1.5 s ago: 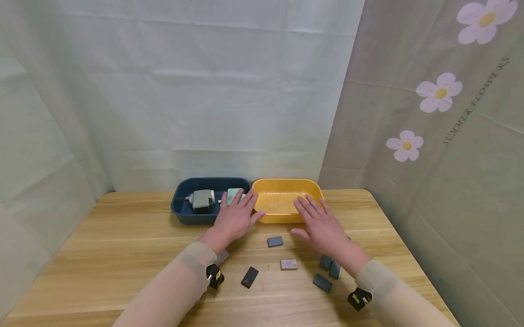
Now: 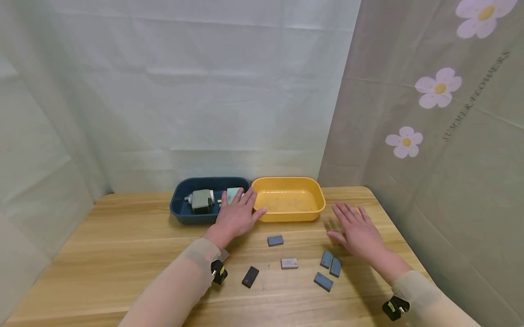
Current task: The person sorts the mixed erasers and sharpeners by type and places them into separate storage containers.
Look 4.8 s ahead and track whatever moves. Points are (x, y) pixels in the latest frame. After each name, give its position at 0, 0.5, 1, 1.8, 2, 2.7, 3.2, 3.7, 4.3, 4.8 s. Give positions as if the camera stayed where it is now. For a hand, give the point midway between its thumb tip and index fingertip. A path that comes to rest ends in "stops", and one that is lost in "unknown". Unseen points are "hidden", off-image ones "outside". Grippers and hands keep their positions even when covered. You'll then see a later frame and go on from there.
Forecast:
small gray eraser: (345, 240) (345, 240) (345, 240) (345, 240) (345, 240) (346, 239) (346, 239) (344, 231) (335, 214) (324, 206)
right hand: (322, 220) (333, 222) (336, 230) (335, 239) (335, 240) (337, 240) (337, 240) (337, 234) (328, 217) (317, 208)

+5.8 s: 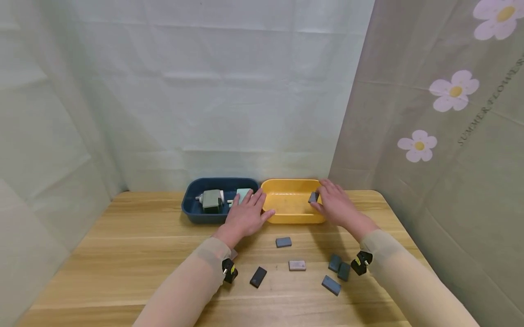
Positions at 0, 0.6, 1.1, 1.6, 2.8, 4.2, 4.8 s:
small gray eraser: (314, 197) (308, 195) (304, 198) (300, 207) stops
right hand: (307, 200) (301, 199) (297, 195) (300, 194) (320, 211) (336, 235) (336, 246)

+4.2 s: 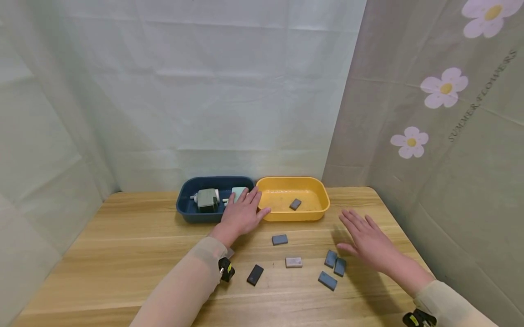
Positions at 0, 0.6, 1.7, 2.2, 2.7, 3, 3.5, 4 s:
blue-gray eraser: (340, 267) (340, 267) (340, 267) (340, 266) (340, 267) (341, 267) (342, 260) (342, 249)
right hand: (331, 231) (332, 243) (330, 261) (329, 268) (332, 272) (334, 271) (336, 264) (336, 254)

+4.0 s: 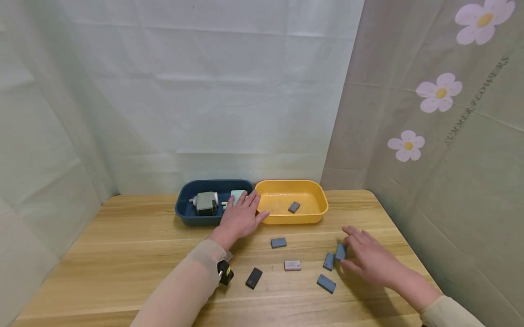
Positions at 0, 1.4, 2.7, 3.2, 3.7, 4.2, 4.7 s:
blue-gray eraser: (341, 252) (327, 225) (314, 200) (311, 197) (310, 196) (308, 200) (308, 210)
right hand: (335, 257) (323, 229) (309, 204) (306, 200) (304, 200) (303, 198) (305, 195)

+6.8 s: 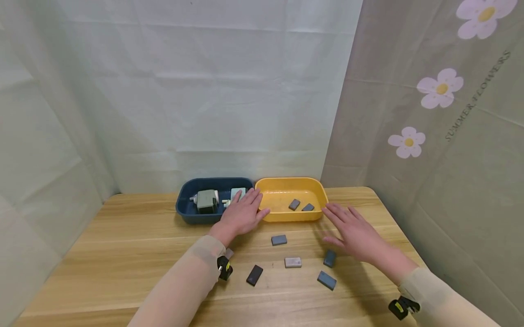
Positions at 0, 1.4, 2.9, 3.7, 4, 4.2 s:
blue-gray eraser: (330, 258) (330, 258) (330, 258) (331, 255) (331, 246) (330, 240)
right hand: (316, 225) (320, 252) (321, 260) (322, 257) (322, 249) (321, 243)

